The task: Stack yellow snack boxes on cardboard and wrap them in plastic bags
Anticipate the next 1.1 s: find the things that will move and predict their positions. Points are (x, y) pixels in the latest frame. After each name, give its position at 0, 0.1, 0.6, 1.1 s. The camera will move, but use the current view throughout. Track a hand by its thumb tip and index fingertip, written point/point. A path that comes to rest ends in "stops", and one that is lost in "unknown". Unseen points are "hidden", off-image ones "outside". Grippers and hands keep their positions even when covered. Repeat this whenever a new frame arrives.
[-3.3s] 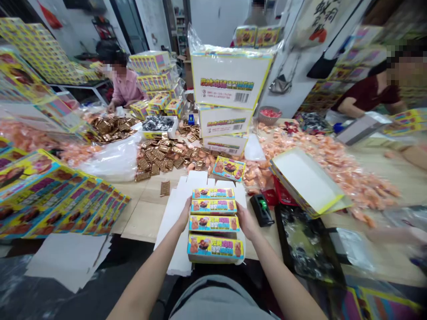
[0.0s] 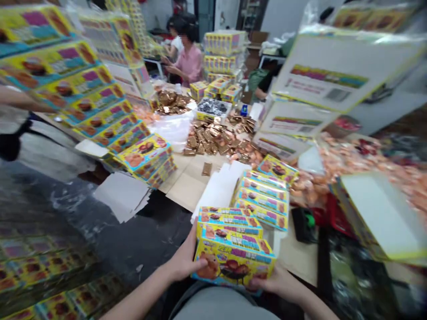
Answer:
bunch of yellow snack boxes: (232, 246) (252, 248) (263, 238) (266, 241)
left hand: (208, 263)/(200, 219) (228, 268)/(223, 220) (239, 258)/(236, 221) (253, 225)/(244, 218)
right hand: (251, 280)/(242, 257) (266, 287)/(258, 265) (280, 269)/(284, 247) (280, 269)/(283, 262)

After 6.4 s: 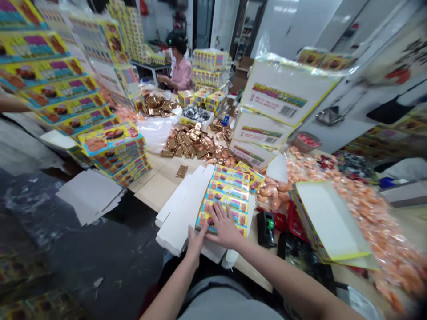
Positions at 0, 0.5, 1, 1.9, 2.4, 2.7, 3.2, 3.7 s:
yellow-edged white cardboard display tray: (225, 212) (218, 209) (207, 210) (222, 203) (231, 202) (239, 200) (231, 222) (231, 222)
bunch of four yellow snack boxes: (229, 188) (233, 189) hidden hidden hidden hidden (223, 241) (223, 241)
bunch of yellow snack boxes: (222, 218) (210, 218) (211, 197) (223, 204) (234, 202) (244, 201) (235, 208) (235, 208)
clear plastic bag: (277, 168) (277, 168) (277, 168) (277, 168) (284, 164) (324, 155) (275, 242) (230, 238)
left hand: (206, 224)/(198, 222) (210, 212)/(196, 203) (237, 219)/(250, 194) (230, 223)/(248, 204) unknown
right hand: (208, 228)/(210, 205) (243, 181)/(245, 180) (208, 252)/(209, 243) (277, 189)/(273, 187) (315, 152)/(316, 149) (362, 118)/(349, 120) (336, 235)/(336, 186) (266, 147)/(263, 150)

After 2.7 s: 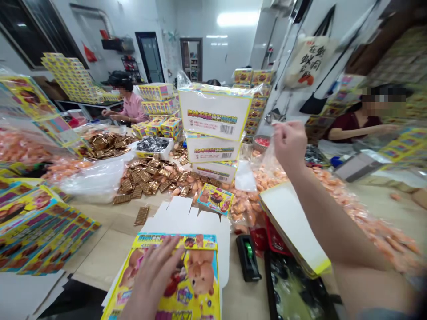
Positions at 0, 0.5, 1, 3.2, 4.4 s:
yellow-edged white cardboard display tray: (170, 271) outside stops
bunch of yellow snack boxes: (167, 280) outside stops
clear plastic bag: (268, 164) outside outside (183, 308) (119, 314)
left hand: (194, 319)/(180, 245) (187, 274)/(195, 238) outside/(49, 284) unknown
right hand: (275, 130)/(269, 132) outside/(224, 275) (182, 194)/(185, 194) (226, 319)/outside outside

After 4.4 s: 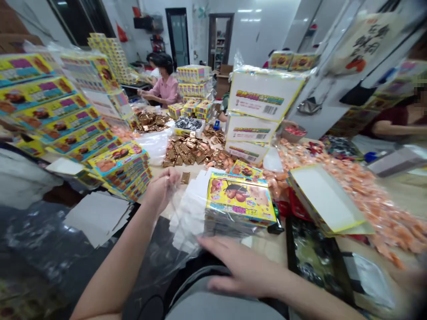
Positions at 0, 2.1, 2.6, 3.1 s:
clear plastic bag: (210, 209) (240, 227) (238, 223) (234, 208)
right hand: (215, 280)/(202, 241) (285, 214)/(278, 225) (278, 231)/(276, 233) (278, 214)/(285, 197)

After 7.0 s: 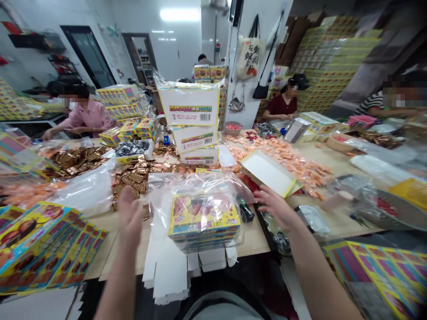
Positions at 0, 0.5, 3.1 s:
clear plastic bag: (200, 209) (200, 203) (206, 225)
right hand: (265, 183)/(262, 186) (247, 185)/(238, 176) unknown

